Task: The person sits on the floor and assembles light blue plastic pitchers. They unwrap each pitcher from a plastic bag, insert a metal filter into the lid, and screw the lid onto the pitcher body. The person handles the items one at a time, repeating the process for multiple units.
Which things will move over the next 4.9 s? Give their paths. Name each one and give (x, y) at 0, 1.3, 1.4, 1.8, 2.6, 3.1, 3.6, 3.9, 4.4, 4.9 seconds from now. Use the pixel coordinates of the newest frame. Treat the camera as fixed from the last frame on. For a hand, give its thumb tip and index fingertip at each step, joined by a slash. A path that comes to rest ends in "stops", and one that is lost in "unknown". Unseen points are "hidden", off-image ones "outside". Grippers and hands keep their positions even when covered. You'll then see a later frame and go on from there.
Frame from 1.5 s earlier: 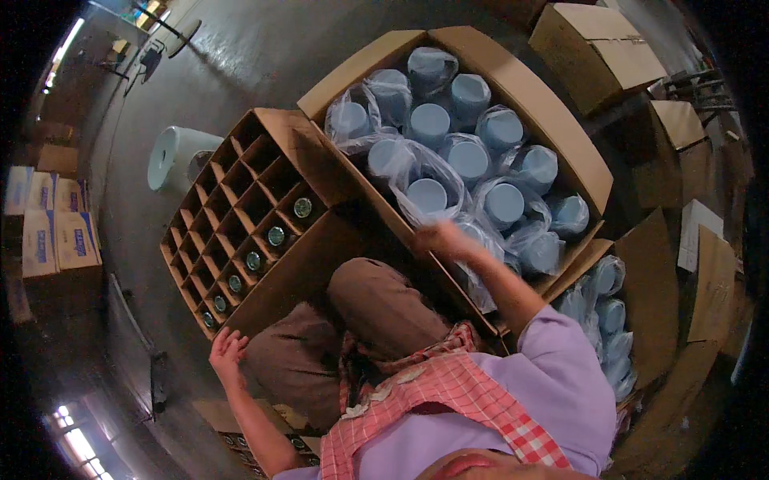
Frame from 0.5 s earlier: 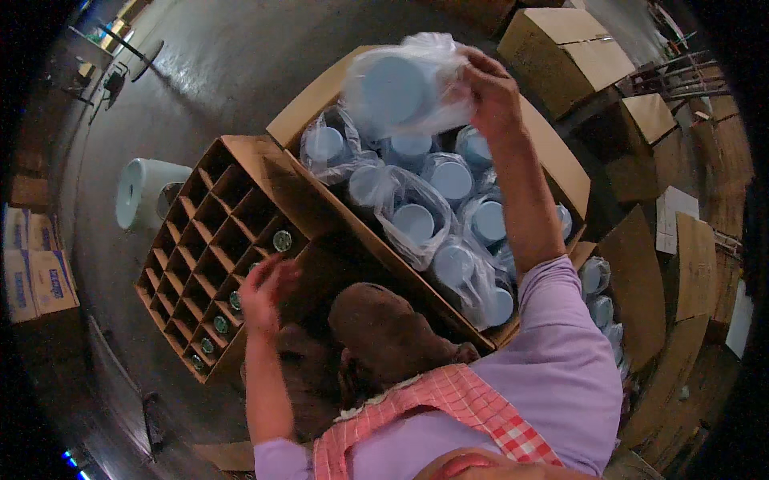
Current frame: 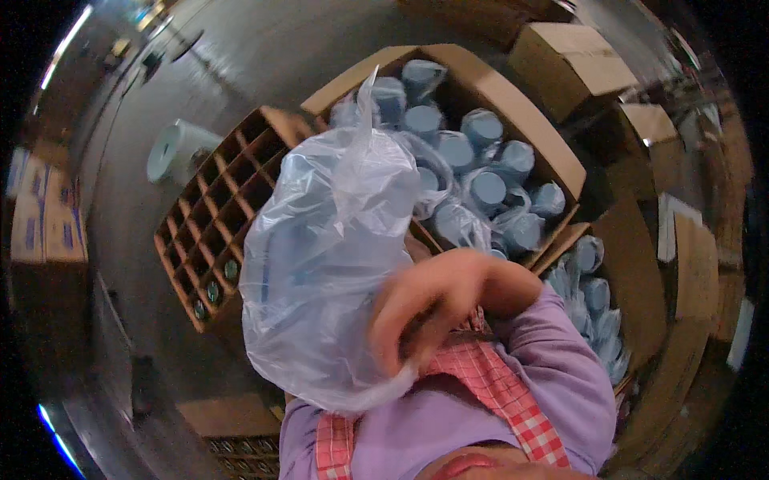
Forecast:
light blue pitcher body with handle: (330, 258) (289, 329) (281, 328) (246, 297) (216, 284) (203, 289) (217, 283) (220, 284) (224, 313) (217, 316)
light blue round screw-on base: hidden (240, 281) (238, 280) (239, 227) (215, 215) (216, 227) (230, 237) (205, 239) (255, 232) (255, 232)
left hand: (316, 204)/(340, 194) (264, 318)/(228, 293) (255, 336)/(227, 315) (295, 361)/(227, 350) (233, 347)/(201, 336) (190, 360)/(178, 342) (196, 341)/(199, 327) (208, 336)/(216, 325) (210, 356)/(216, 346) (206, 363)/(210, 350)
right hand: (432, 375)/(399, 365) (259, 298)/(248, 266) (248, 295)/(246, 265) (245, 209)/(256, 203) (225, 203)/(230, 198) (198, 205)/(207, 219) (223, 223)/(229, 226) (222, 252)/(218, 238) (292, 220)/(286, 207) (309, 187)/(287, 165)

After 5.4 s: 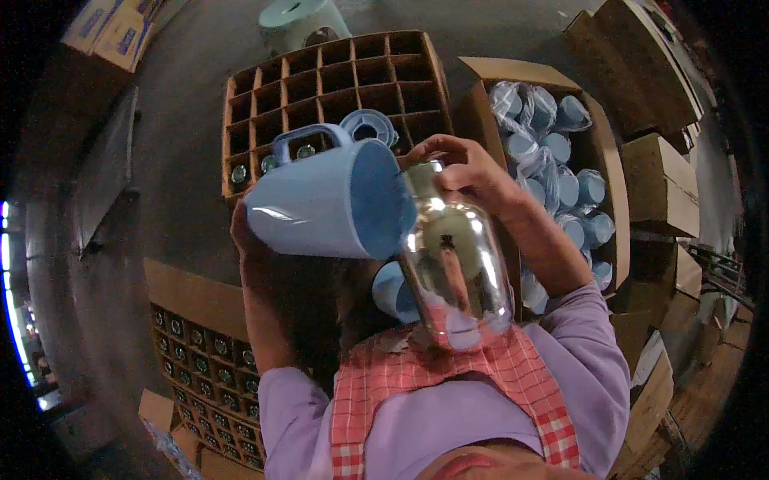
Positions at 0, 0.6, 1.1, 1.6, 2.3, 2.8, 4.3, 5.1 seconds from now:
light blue pitcher body with handle: (322, 202) (343, 248) (354, 239) (424, 232) (471, 242) (476, 221) (506, 256) (353, 204)
silvered glass flask liner: (453, 262) (429, 255) (417, 239) (409, 253) (361, 340) (372, 286) (474, 279) hidden
left hand: (238, 200)/(257, 183) (271, 229)/(295, 223) (279, 225)/(304, 223) (388, 254)/(323, 171) (499, 276)/(402, 140) (502, 253)/(404, 118) (491, 305)/(528, 202) (276, 223)/(282, 208)
right hand: (434, 183)/(410, 154) (459, 191)/(461, 185) (431, 275)/(426, 213) unknown

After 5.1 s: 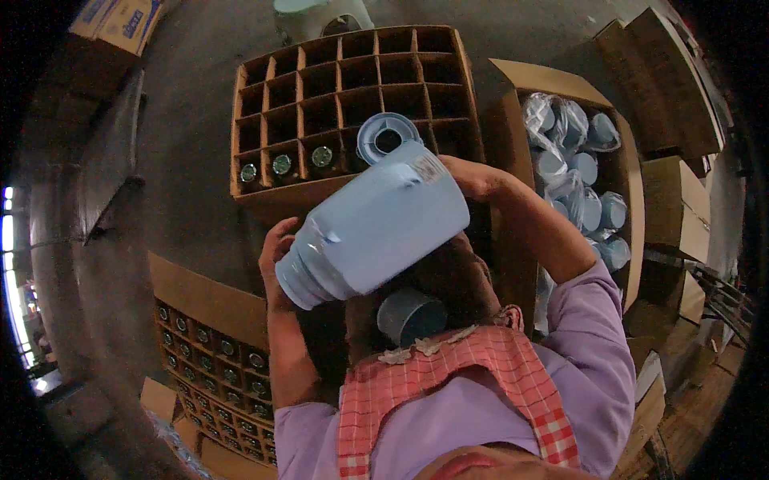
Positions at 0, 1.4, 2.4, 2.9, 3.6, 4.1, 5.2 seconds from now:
light blue pitcher body with handle: (375, 226) (335, 246) (368, 247) (386, 236) (395, 235) (404, 235) (375, 223)
light blue round screw-on base: (388, 139) (433, 153) (451, 214) (468, 196) (489, 197) (467, 165) (456, 172)
left hand: (290, 242)/(296, 225) (285, 269)/(292, 253) (308, 260)/(317, 242) (302, 259)/(308, 241) (311, 259)/(316, 242) (318, 273)/(304, 251) (303, 253)/(326, 235)
right hand: (421, 191)/(406, 183) (482, 158)/(444, 146) (484, 275)/(467, 228) (486, 215)/(468, 201) (515, 223)/(493, 208) (485, 154)/(456, 160) (498, 225)/(465, 168)

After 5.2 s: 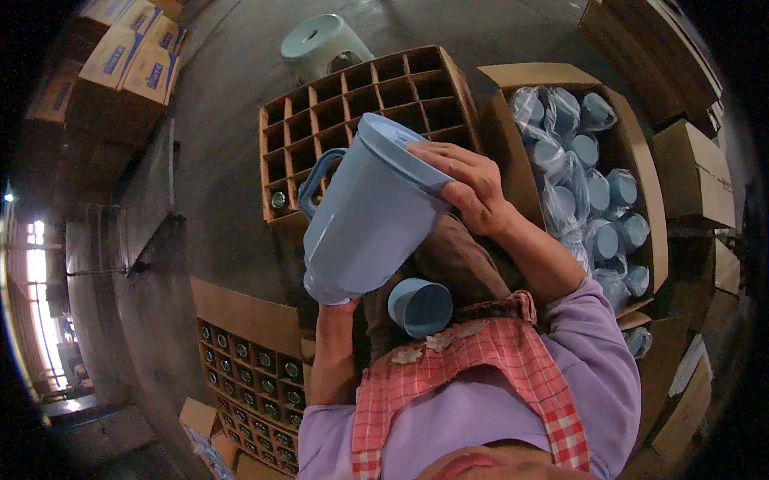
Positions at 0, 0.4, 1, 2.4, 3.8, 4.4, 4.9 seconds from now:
light blue pitcher body with handle: (370, 216) (362, 208) (368, 217) (374, 231) (368, 219) (372, 250) (371, 246)
light blue round screw-on base: (406, 154) (384, 137) (405, 152) (415, 180) (415, 152) (428, 203) (427, 206)
left hand: (323, 256)/(342, 240) (328, 254)/(348, 241) (333, 260)/(346, 245) (347, 258)/(352, 245) (307, 258)/(318, 242) (297, 270)/(309, 255) (306, 263)/(321, 251)
right hand: (444, 186)/(413, 150) (479, 96)/(429, 94) (424, 129)/(405, 128) (468, 247)/(430, 191) (451, 136)/(429, 137) (433, 204)/(419, 194) (440, 211)/(424, 194)

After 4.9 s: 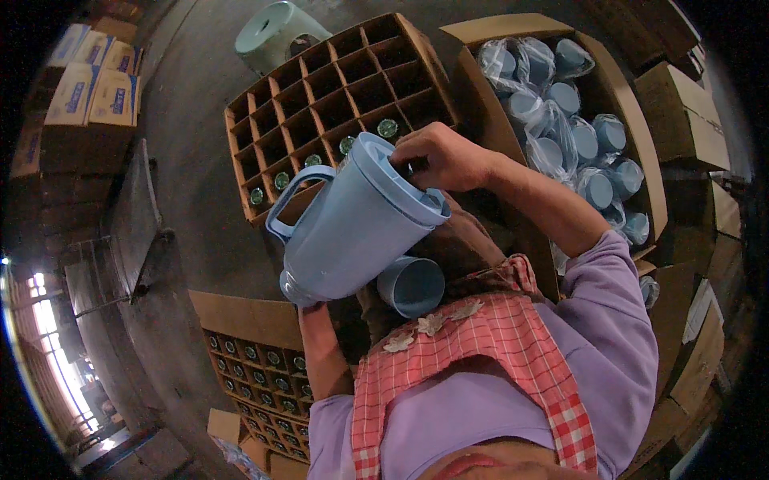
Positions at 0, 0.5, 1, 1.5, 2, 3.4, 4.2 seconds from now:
light blue pitcher body with handle: (353, 228) (347, 214) (351, 208) (360, 202) (365, 207) (324, 167) (357, 133)
light blue round screw-on base: (401, 179) (385, 163) (381, 152) (403, 144) (400, 131) (402, 190) (414, 205)
left hand: (290, 257)/(304, 242) (299, 249)/(315, 236) (313, 244)/(330, 232) (309, 243)/(325, 229) (309, 258)/(307, 242) (363, 203)/(357, 182) (378, 183)/(352, 165)
right hand: (413, 183)/(393, 167) (398, 166)/(375, 154) (398, 154)/(365, 141) (405, 143)/(384, 126) (393, 128)/(395, 128) (410, 199)/(375, 180) (394, 177)/(397, 150)

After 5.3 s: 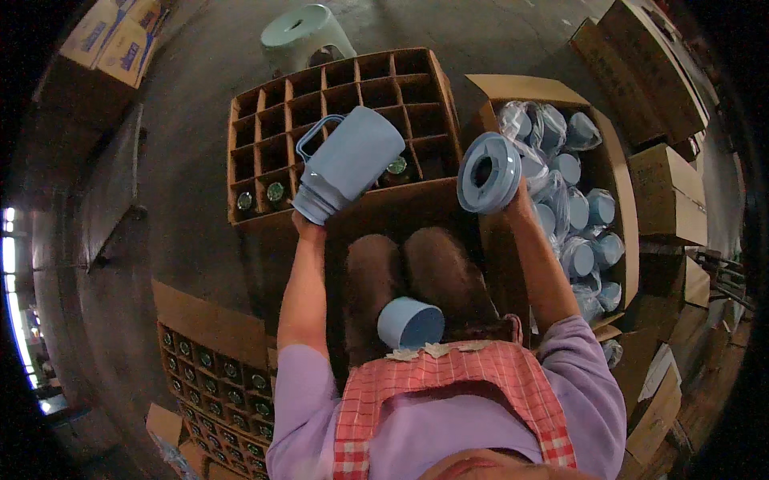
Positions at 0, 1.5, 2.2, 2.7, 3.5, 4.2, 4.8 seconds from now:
light blue round screw-on base: (489, 173) (451, 164) (433, 162) (446, 174) (412, 181) (394, 198) (397, 206)
black round screw plug: (483, 172) (450, 163) (429, 162) (432, 174) (433, 174) (411, 199) (415, 207)
left hand: (302, 190)/(305, 181) (295, 187)/(295, 183) (339, 166)/(327, 145) (399, 153)/(420, 156) (410, 211)/(391, 183) (368, 194)/(368, 188) (379, 187)/(382, 189)
right hand: (502, 161)/(491, 157) (471, 157)/(457, 149) (446, 152)/(435, 141) (425, 179)/(430, 148) (419, 183)/(429, 147) (413, 224)/(414, 164) (418, 223)/(414, 182)

